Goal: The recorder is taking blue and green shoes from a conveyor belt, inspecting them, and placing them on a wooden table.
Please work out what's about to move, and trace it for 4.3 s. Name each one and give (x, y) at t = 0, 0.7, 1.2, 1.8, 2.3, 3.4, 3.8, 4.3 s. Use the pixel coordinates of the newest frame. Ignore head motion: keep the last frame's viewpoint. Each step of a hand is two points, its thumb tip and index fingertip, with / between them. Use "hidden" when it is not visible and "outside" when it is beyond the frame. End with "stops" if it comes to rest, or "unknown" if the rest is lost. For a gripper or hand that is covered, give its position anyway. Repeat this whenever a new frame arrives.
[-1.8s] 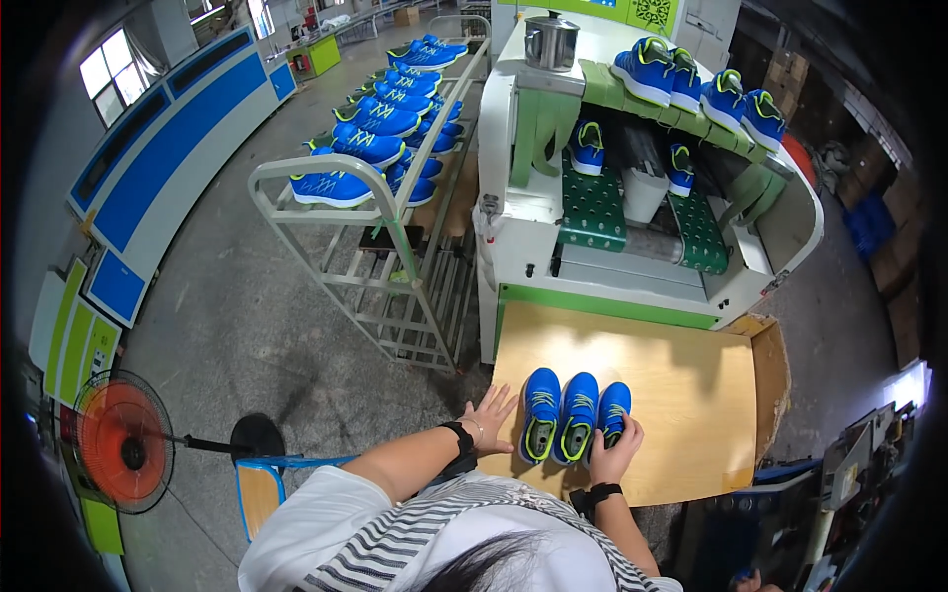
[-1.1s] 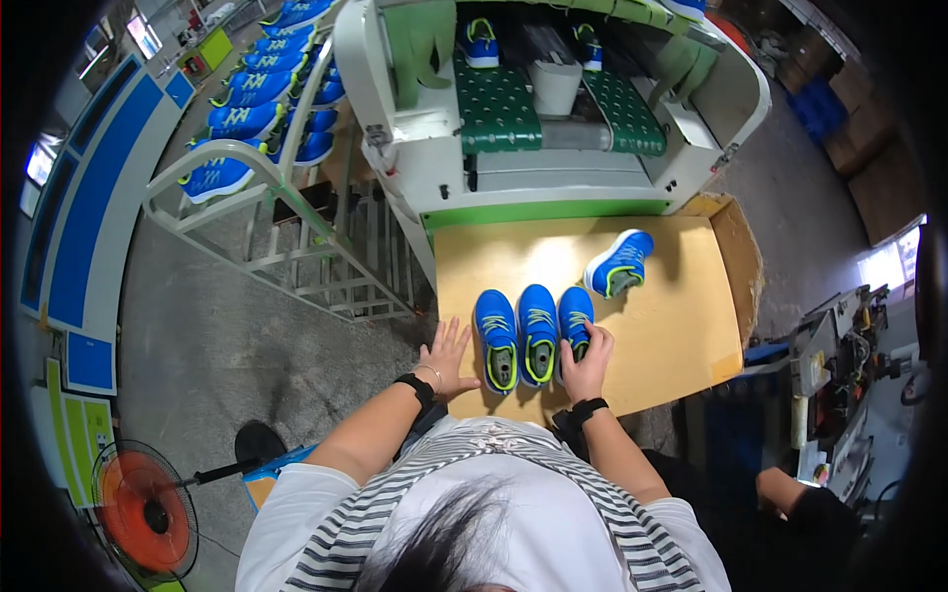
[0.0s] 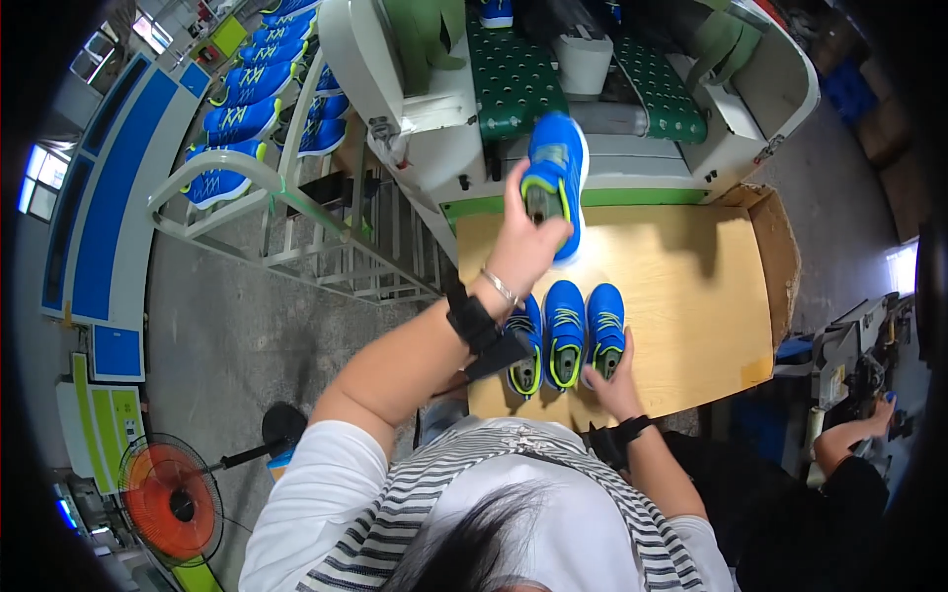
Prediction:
blue and green sneaker: (604, 332) (679, 68) (638, 59) stops
blue and green sneaker: (563, 334) (563, 334) (563, 334) (563, 334) (563, 334) (683, 73) (612, 49) (612, 49)
blue and green sneaker: (554, 185) (503, 63) stops
blue and green sneaker: hidden hidden (702, 256) (623, 293) (608, 259) (465, 67) stops
left hand: (566, 214)/(525, 156) (524, 249)/(495, 199) (496, 391)/(486, 323) (494, 395)/(485, 322) (503, 329)/(480, 279) (491, 144)/(533, 157) (488, 402)/(489, 341) (489, 412)/(493, 342)
right hand: (593, 360)/(631, 324) (674, 98)/(702, 70) (543, 349)/(556, 315) (621, 274)/(654, 276) (621, 250)/(641, 253) (692, 105)/(718, 82) (573, 286)/(594, 248) (547, 402)/(576, 347)

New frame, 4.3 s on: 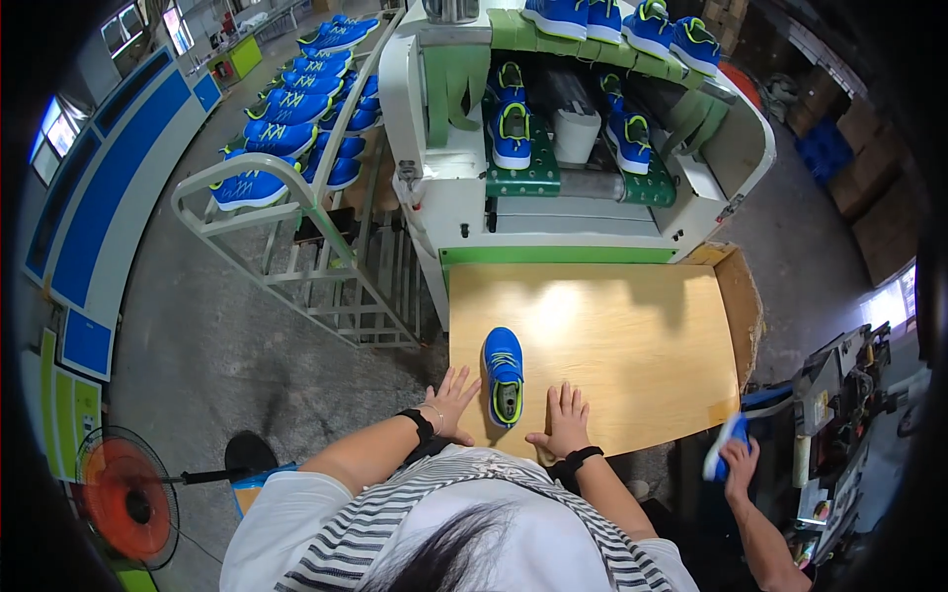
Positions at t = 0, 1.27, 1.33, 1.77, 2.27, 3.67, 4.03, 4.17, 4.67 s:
blue and green sneaker: hidden (594, 314) (594, 314) (577, 333) (543, 361) (536, 365) stops
blue and green sneaker: hidden hidden hidden hidden hidden (641, 309) (621, 391) (621, 404) (590, 368)
right hand: (526, 440)/(554, 389) (632, 318)/(643, 296) (637, 310)/(656, 293) (572, 351)/(590, 316) (540, 383)/(558, 351) (642, 345)/(665, 334) (656, 378)/(666, 356) (654, 383)/(648, 386) (577, 395)/(613, 368)

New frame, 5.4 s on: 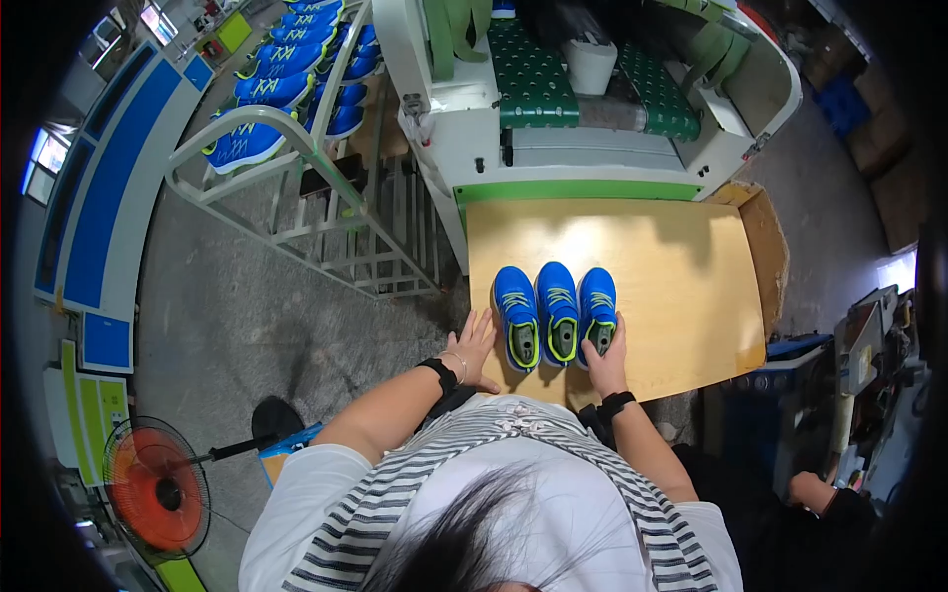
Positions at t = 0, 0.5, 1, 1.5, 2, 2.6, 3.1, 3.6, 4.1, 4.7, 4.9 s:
blue and green sneaker: (597, 314) (597, 314) (598, 314) (598, 316) (598, 316) (621, 292) (663, 76) (649, 61) stops
blue and green sneaker: hidden hidden (609, 220) (609, 220) (571, 236) (533, 69) (533, 43) stops
blue and green sneaker: hidden hidden hidden hidden hidden hidden hidden (681, 241) (678, 241) (664, 270) (621, 236)
right hand: (586, 343)/(620, 314) (585, 344)/(619, 314) (584, 347)/(620, 316) (622, 252)/(644, 208) (601, 257)/(608, 215) (631, 317)/(652, 289) (660, 103)/(690, 79) (596, 379)/(602, 352) (635, 255)/(656, 232) (658, 265)/(689, 267) (629, 254)/(656, 238)

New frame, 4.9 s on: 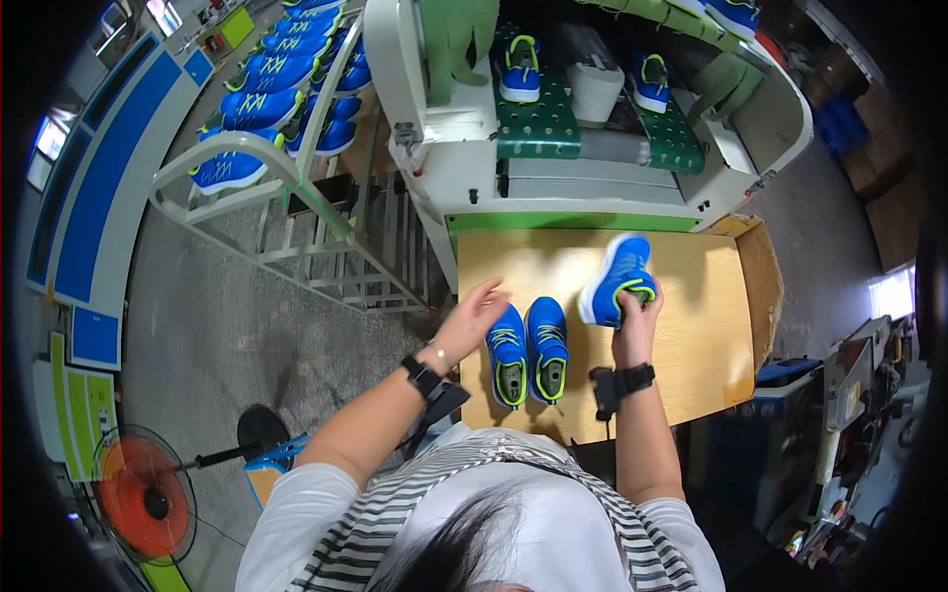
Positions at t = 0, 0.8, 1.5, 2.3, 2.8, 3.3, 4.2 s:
blue and green sneaker: (547, 349) (686, 140) (650, 90) stops
blue and green sneaker: (618, 280) (530, 110) (517, 82) stops
blue and green sneaker: hidden hidden hidden (616, 249) (605, 239) (604, 241) (589, 321)
left hand: (500, 302)/(501, 287) (502, 147)/(542, 154) (505, 337)/(493, 306) (499, 337)/(491, 304) unknown
right hand: (624, 294)/(653, 276) (699, 180)/(728, 169) (543, 412)/(558, 366) (576, 314)/(582, 289) (574, 252)/(589, 242) (571, 258)/(590, 240) (584, 331)/(615, 291)

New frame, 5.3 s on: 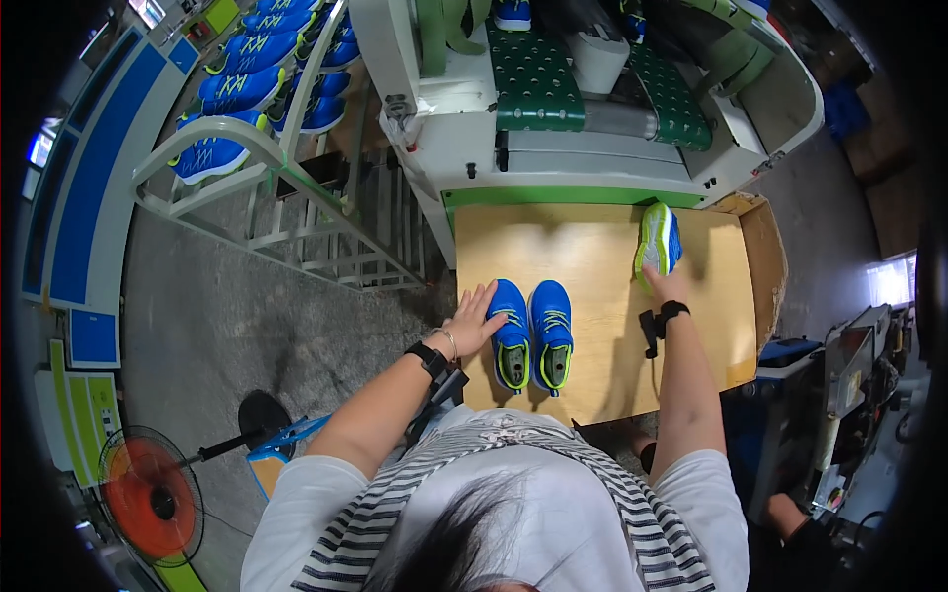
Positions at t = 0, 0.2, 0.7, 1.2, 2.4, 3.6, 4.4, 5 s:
blue and green sneaker: (551, 334) (551, 334) (555, 326) (702, 148) (657, 50) (657, 50) (657, 50) hidden
blue and green sneaker: (658, 244) (628, 255) (594, 155) (528, 47) (528, 47) (528, 47) (528, 47) hidden
blue and green sneaker: hidden hidden hidden hidden hidden (576, 270) (584, 297) (565, 319)
left hand: (503, 314)/(490, 283) (504, 286)/(502, 274) (548, 138)/(606, 162) (545, 156)/(559, 166) (515, 316)/(521, 298) (513, 310)/(518, 299) unknown
right hand: (645, 273)/(664, 270) (627, 290)/(634, 277) (541, 374)/(575, 318) (708, 191)/(729, 171) (526, 321)/(524, 300) (597, 298)/(615, 272) (577, 326)/(612, 295) (569, 350)/(586, 310)

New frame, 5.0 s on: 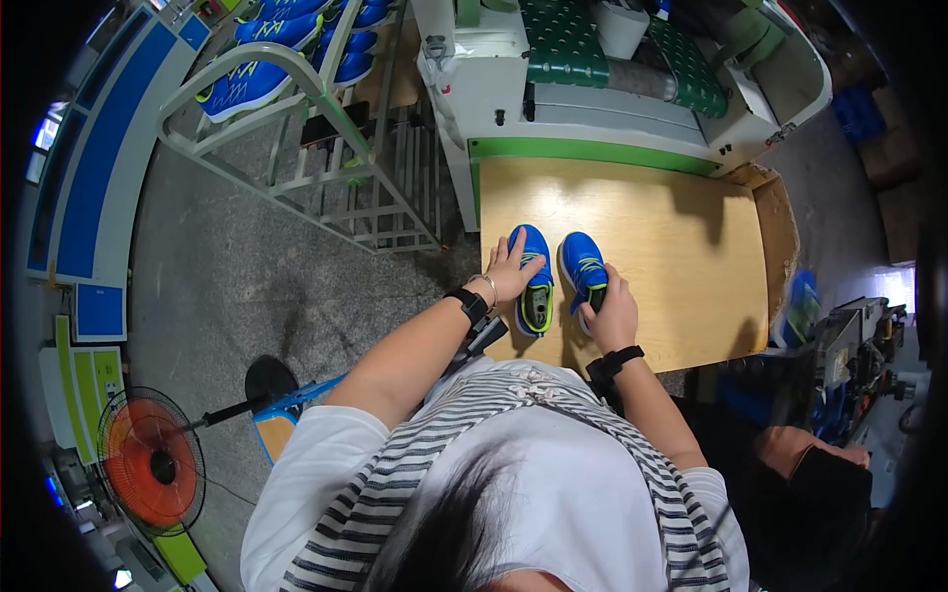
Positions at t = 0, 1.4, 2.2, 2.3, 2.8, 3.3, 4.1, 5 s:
blue and green sneaker: (584, 275) (580, 287) (580, 287) (580, 287) (582, 281) (719, 57) (667, 30) (667, 30)
blue and green sneaker: hidden (664, 193) (666, 236) (662, 221) (580, 86) (548, 25) stops
blue and green sneaker: hidden hidden hidden hidden hidden hidden (710, 186) (640, 270)
right hand: (587, 306)/(606, 265) (616, 258)/(617, 257) (658, 226)/(692, 237) (664, 222)/(687, 222) (582, 317)/(608, 275) (714, 87)/(745, 72) (699, 208)/(735, 203) (696, 251)/(709, 245)

